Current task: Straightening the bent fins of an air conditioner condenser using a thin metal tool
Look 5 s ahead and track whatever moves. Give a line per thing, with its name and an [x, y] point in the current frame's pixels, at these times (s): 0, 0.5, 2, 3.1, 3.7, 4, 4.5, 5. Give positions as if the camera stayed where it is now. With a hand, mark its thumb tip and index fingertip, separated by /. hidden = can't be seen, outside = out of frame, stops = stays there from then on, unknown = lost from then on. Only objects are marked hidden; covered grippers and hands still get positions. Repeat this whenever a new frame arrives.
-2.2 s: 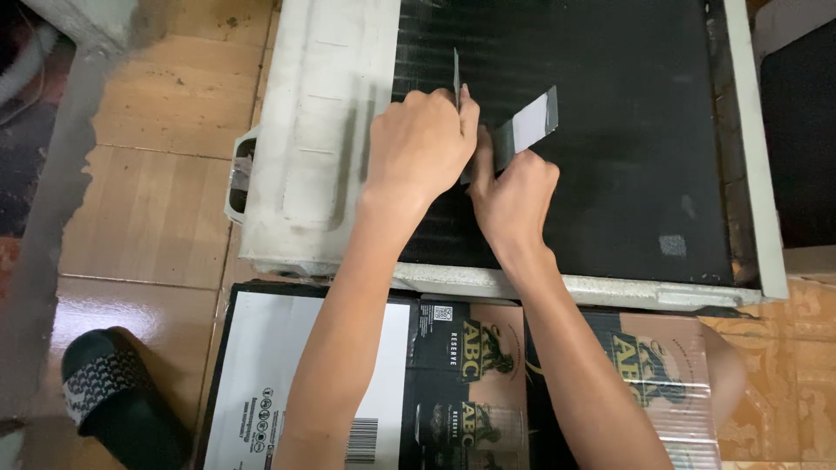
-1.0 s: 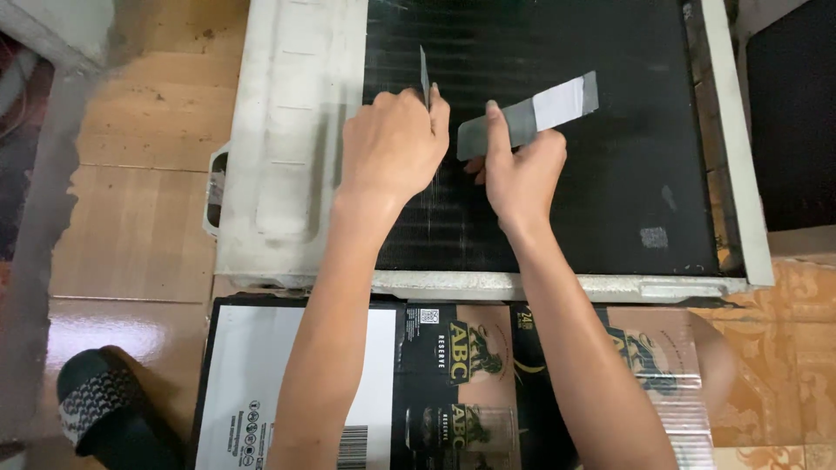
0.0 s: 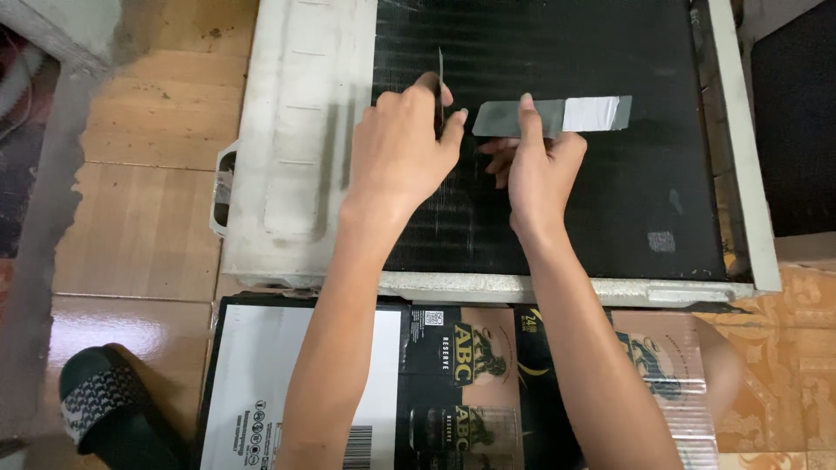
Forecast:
thin gray metal blade: [440, 86] [430, 74] [430, 76] [442, 68] [390, 49] [395, 60] [409, 66] [433, 80]
metal strip with white tape: [553, 116] [545, 115] [538, 117] [527, 114] [552, 104] [592, 43] [573, 57] [563, 61]
left hand: [451, 116]/[440, 110] [432, 107]/[436, 98] [434, 101]/[437, 89] [452, 93]/[445, 82] [439, 54]/[416, 77] [448, 66]/[413, 86] [469, 95]/[429, 81] [494, 136]/[438, 91]
right hand: [530, 100]/[499, 136] [517, 106]/[506, 123] [508, 111]/[497, 134] [504, 110]/[487, 127] [532, 95]/[536, 78] [594, 37]/[578, 30] [558, 46]/[555, 55] [535, 58]/[545, 62]

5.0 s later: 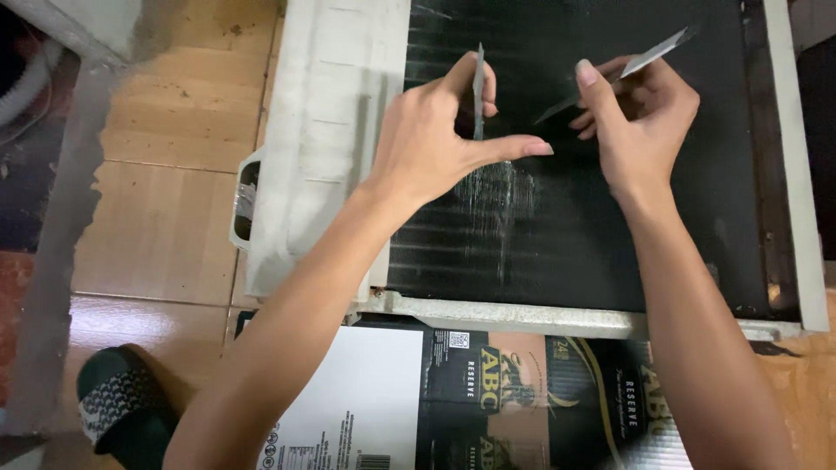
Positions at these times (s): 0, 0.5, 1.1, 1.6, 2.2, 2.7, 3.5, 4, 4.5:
metal strip with white tape: [617, 74] [612, 76] [600, 80] [602, 78] [592, 83] [577, 89] [551, 110] stops
left hand: [543, 155]/[484, 105] [540, 155]/[484, 104] [540, 148]/[484, 102] [537, 144]/[482, 100] [537, 147]/[483, 99] [539, 150]/[480, 105] [539, 133]/[480, 109] [527, 111]/[478, 114] [526, 109]/[478, 112]
right hand: [586, 71]/[595, 75] [580, 77]/[592, 77] [565, 86]/[581, 75] [565, 85]/[582, 72] [560, 93]/[569, 74] [545, 105]/[552, 81] [517, 137]/[527, 101] [516, 124]/[527, 106] [527, 125]/[526, 103]

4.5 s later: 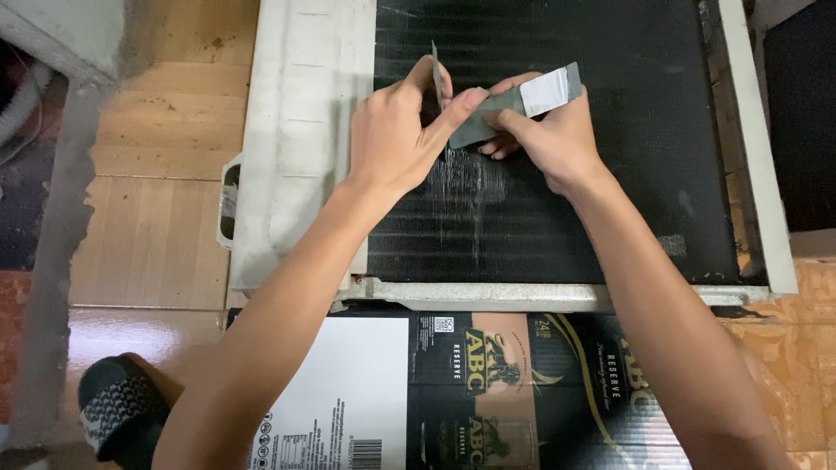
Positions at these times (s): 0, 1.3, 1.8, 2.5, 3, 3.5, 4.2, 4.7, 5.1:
metal strip with white tape: [516, 103] [514, 107] [514, 106] [516, 104] [507, 96] [504, 89] [516, 124] [516, 127] [510, 120]
right hand: [495, 117]/[493, 96] [493, 121]/[493, 101] [492, 120]/[492, 100] [497, 122]/[494, 97] [488, 111]/[485, 97] [481, 97]/[477, 94] [498, 137]/[487, 118] [494, 136]/[490, 120] [492, 134]/[486, 121]

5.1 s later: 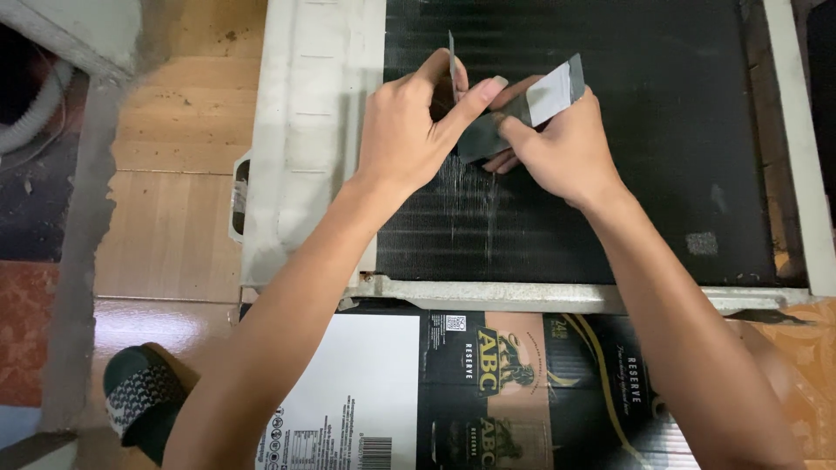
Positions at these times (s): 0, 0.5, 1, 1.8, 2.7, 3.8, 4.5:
thin gray metal blade: [453, 72] [450, 74] [455, 78] [444, 109] [443, 113] [446, 113] [444, 132]
metal strip with white tape: [522, 108] [521, 122] [540, 116] [527, 136] [526, 136] [526, 137] [528, 151]
left hand: [495, 89]/[461, 104] [491, 90]/[461, 105] [497, 89]/[462, 108] [493, 126]/[454, 129] [457, 178]/[458, 99] [461, 182]/[456, 112] [462, 188]/[456, 143]
right hand: [503, 124]/[496, 109] [499, 126]/[491, 112] [517, 116]/[511, 104] [503, 143]/[497, 126] [501, 142]/[494, 126] [500, 137]/[494, 123] [498, 152]/[494, 137]

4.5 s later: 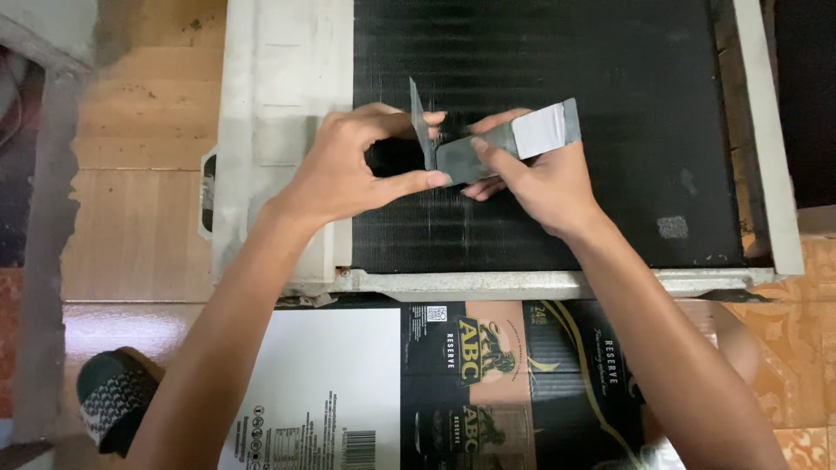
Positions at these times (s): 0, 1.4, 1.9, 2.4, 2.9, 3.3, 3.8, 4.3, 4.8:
thin gray metal blade: [422, 124] [433, 127] [435, 129] [432, 123] [437, 135] [441, 133] [443, 135] [429, 138] [427, 119]
metal strip with white tape: [508, 142] [517, 197] [485, 195] [470, 180] [466, 176] [481, 150] [500, 152] [548, 162] [532, 164]
left hand: [441, 182]/[434, 135] [447, 190]/[445, 129] [448, 189]/[440, 134] [442, 183]/[440, 134] [430, 189]/[430, 148] [440, 201]/[441, 138] [438, 198]/[438, 140] [441, 209]/[447, 131] [440, 189]/[443, 103]
right hand: [477, 144]/[473, 128] [488, 221]/[483, 185] [466, 207]/[465, 188] [457, 191]/[453, 175] [452, 183]/[455, 169] [456, 159]/[453, 146] [471, 158]/[460, 147] [520, 152]/[517, 142] [497, 162]/[502, 146]

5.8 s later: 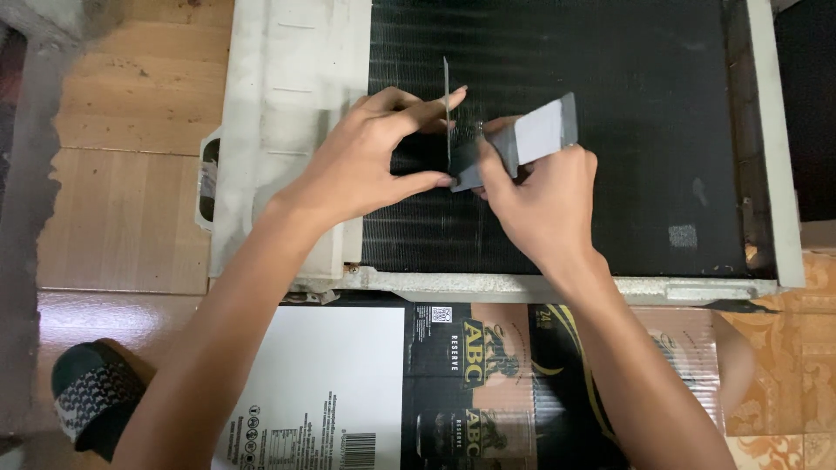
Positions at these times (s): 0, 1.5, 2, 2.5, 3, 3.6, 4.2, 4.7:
thin gray metal blade: [448, 112] [454, 112] [448, 121] [441, 115] [442, 119] [455, 112] [457, 117] [458, 135]
metal strip with white tape: [515, 144] [517, 135] [578, 126] [574, 126] [557, 134] [534, 177] [534, 177] [534, 208]
left hand: [441, 183]/[463, 92] [446, 175]/[445, 118] [450, 186]/[442, 127] [451, 183]/[442, 124] [455, 186]/[448, 126] [463, 174]/[455, 115] [461, 184]/[450, 134] [462, 195]/[454, 143]
right hand: [484, 147]/[487, 133] [487, 127]/[475, 129] [555, 109]/[542, 107] [553, 109]/[541, 106] [526, 123]/[525, 115] [493, 179]/[498, 163] [500, 180]/[505, 167] [495, 211]/[503, 197]

